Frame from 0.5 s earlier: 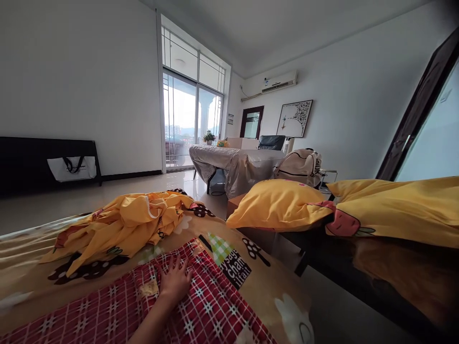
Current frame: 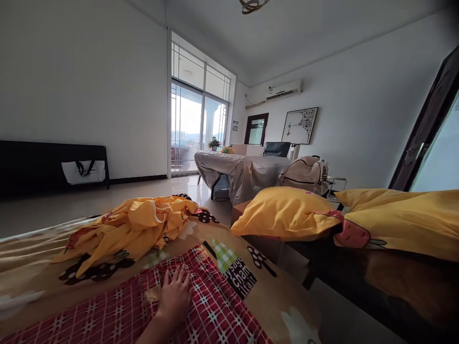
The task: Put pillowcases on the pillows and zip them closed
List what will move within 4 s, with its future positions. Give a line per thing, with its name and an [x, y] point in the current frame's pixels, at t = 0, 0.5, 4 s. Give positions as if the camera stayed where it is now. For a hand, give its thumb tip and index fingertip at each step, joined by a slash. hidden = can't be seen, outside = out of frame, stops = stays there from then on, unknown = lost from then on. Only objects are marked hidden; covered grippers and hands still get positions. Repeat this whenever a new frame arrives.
red plaid pillowcase: [161, 308] [147, 320] [143, 312]
left hand: [189, 289]/[189, 273] [157, 281]/[160, 267] [101, 316]/[113, 295]

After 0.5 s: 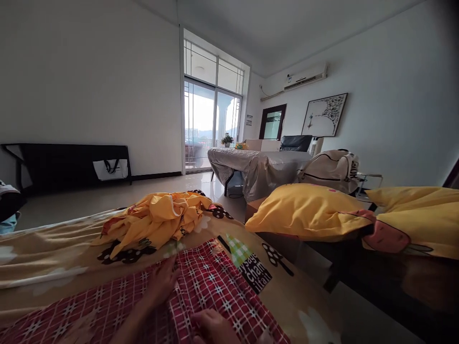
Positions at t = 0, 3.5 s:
left hand: [176, 269]/[178, 257] [131, 292]/[139, 277]
right hand: outside/[187, 325] [206, 252]/[205, 243]

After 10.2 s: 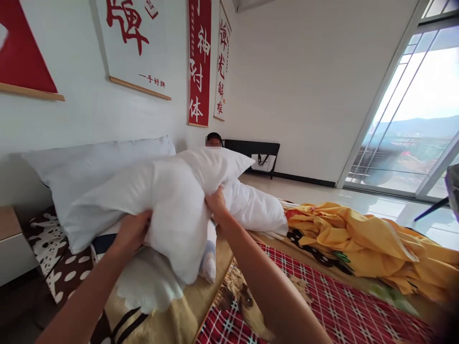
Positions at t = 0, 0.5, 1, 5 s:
white pillow: [172, 196] [105, 82] [121, 171] hidden
right hand: [202, 195]/[214, 178] [170, 157]/[168, 146] [176, 171]/[185, 151] unknown

